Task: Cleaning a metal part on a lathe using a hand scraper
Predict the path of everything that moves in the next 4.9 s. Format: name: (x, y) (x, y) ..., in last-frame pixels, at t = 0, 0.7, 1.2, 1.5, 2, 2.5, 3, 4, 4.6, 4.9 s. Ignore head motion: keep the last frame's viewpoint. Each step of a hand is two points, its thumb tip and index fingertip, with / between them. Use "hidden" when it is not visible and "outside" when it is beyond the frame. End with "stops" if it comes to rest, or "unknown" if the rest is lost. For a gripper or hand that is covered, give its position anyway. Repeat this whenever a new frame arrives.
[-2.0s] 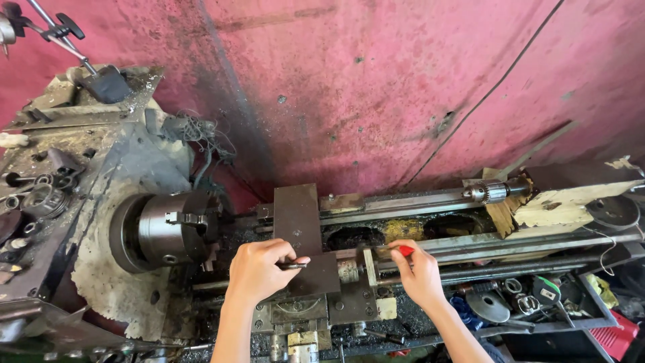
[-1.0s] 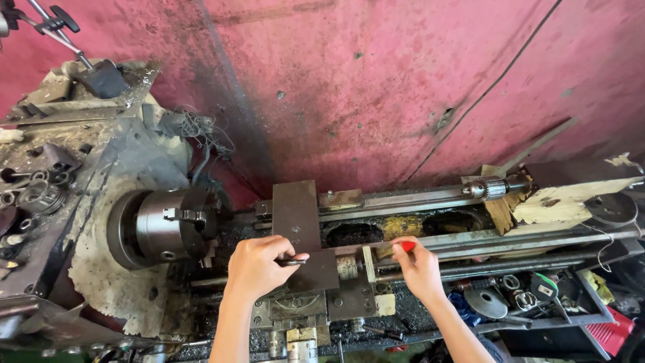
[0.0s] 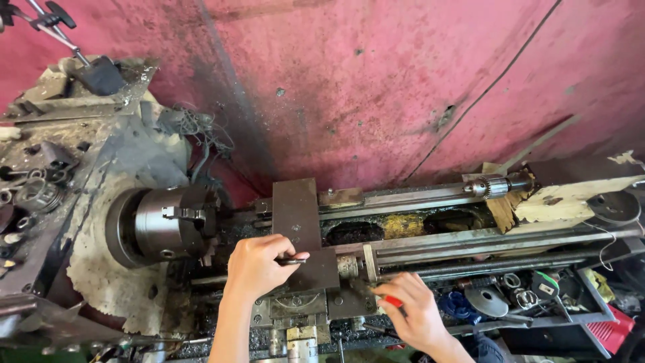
red-handled brush: (375, 293) (366, 296) (372, 299) (380, 293) (370, 297) (361, 306) (361, 310) (358, 299) (359, 301) (364, 300)
right hand: (380, 299)/(377, 293) (367, 301)/(362, 294) (373, 304)/(370, 296) (376, 301)/(381, 302) (371, 301)/(369, 297) (356, 316)/(355, 307) (359, 323)/(355, 312) (360, 303)/(352, 293) (359, 306)/(353, 294) (362, 308)/(360, 303)

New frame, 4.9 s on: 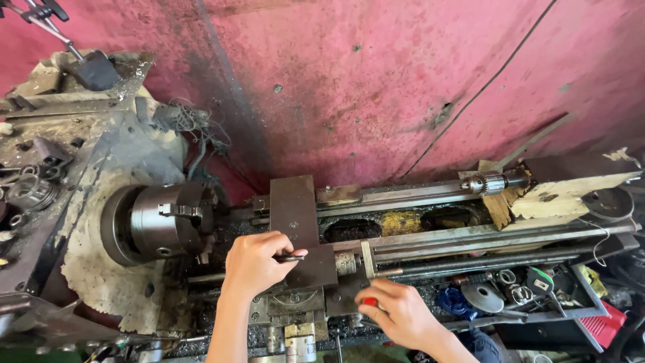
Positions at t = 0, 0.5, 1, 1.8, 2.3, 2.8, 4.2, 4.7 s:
red-handled brush: (363, 297) (381, 257) (370, 243) (374, 238) (377, 240) (387, 229) (354, 226) (355, 226)
right hand: (360, 305)/(358, 300) (393, 254)/(387, 248) (373, 242)/(372, 239) (376, 231)/(374, 236) (378, 236)/(379, 237) (390, 225)/(390, 224) (357, 220)/(354, 223) (360, 221)/(354, 223)

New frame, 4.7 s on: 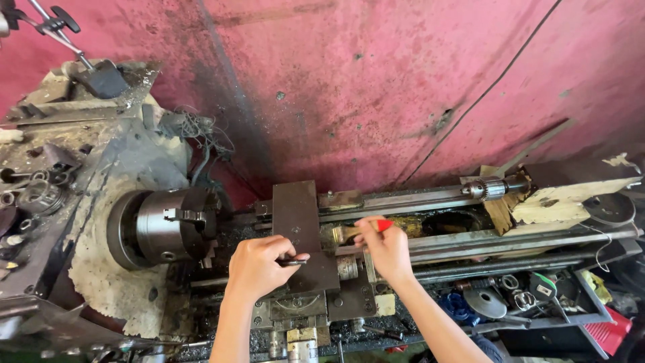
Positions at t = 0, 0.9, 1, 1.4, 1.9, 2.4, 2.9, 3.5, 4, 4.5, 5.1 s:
red-handled brush: (358, 230) (355, 236) (356, 236) (356, 240) (338, 250) (345, 252) (347, 255) (349, 268) (348, 279) (362, 268) (363, 263)
right hand: (362, 224)/(357, 227) (356, 232)/(356, 236) (355, 232)/(352, 237) (355, 235)/(353, 239) (337, 247)/(340, 259) (346, 247)/(347, 259) (346, 256)/(341, 256) (347, 269)/(345, 270) (344, 283)/(350, 283) (360, 266)/(361, 269) (358, 260)/(355, 259)

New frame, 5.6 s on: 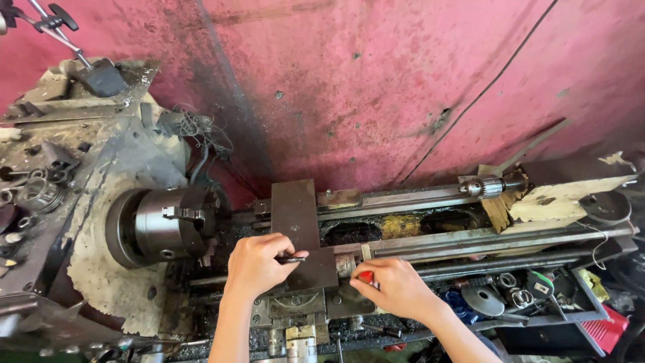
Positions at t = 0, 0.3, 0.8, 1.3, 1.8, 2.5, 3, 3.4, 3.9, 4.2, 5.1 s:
red-handled brush: (358, 281) (364, 261) (361, 281) (364, 263) (360, 274) (369, 273) (363, 251) (366, 249) (366, 249) (366, 241) (371, 238)
right hand: (353, 281)/(359, 282) (362, 259)/(359, 255) (357, 280)/(372, 288) (361, 260)/(358, 258) (356, 275)/(354, 270) (367, 271)/(364, 272) (364, 251)/(360, 251) (367, 247)/(362, 250) (365, 249)/(358, 247) (369, 239)/(366, 236) (369, 240)/(366, 235)

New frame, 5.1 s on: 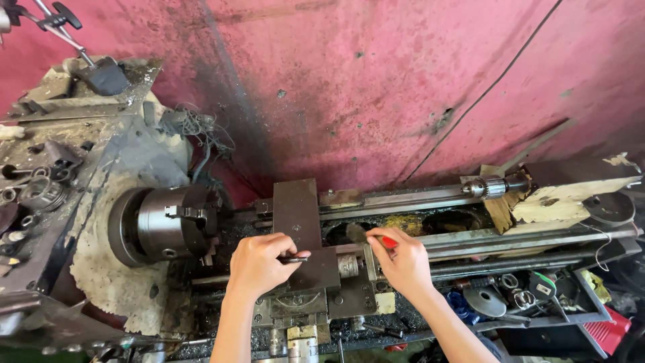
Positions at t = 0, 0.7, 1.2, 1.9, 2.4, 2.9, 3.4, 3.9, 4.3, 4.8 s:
red-handled brush: (373, 238) (367, 247) (369, 245) (377, 245) (383, 244) (379, 252) (380, 257) (389, 256) (393, 252) (392, 251)
right hand: (372, 240)/(368, 235) (372, 246)/(366, 241) (371, 243)/(366, 240) (380, 244)/(377, 240) (383, 248)/(380, 241) (384, 252)/(383, 245) (385, 259)/(381, 252) (391, 259)/(389, 252) stops

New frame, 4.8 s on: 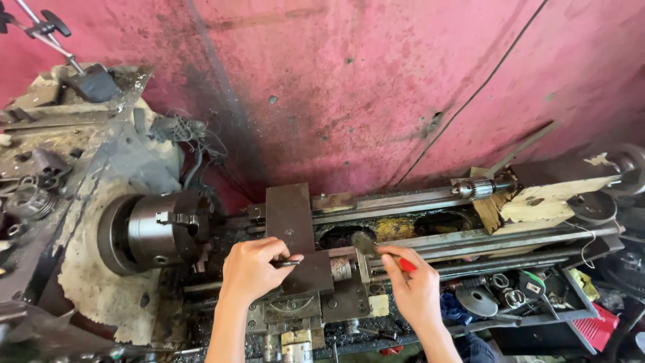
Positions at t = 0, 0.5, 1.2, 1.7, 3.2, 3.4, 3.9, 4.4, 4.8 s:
red-handled brush: (384, 253) (383, 260) (377, 263) (378, 264) (379, 257) (378, 271) (379, 257) (381, 274) (378, 260)
right hand: (385, 260)/(381, 251) (385, 261)/(381, 255) (377, 264)/(375, 259) (379, 263)/(375, 262) (377, 265)/(373, 254) (376, 269)/(373, 271) (380, 265)/(376, 255) (379, 266)/(380, 280) (379, 265)/(375, 258)

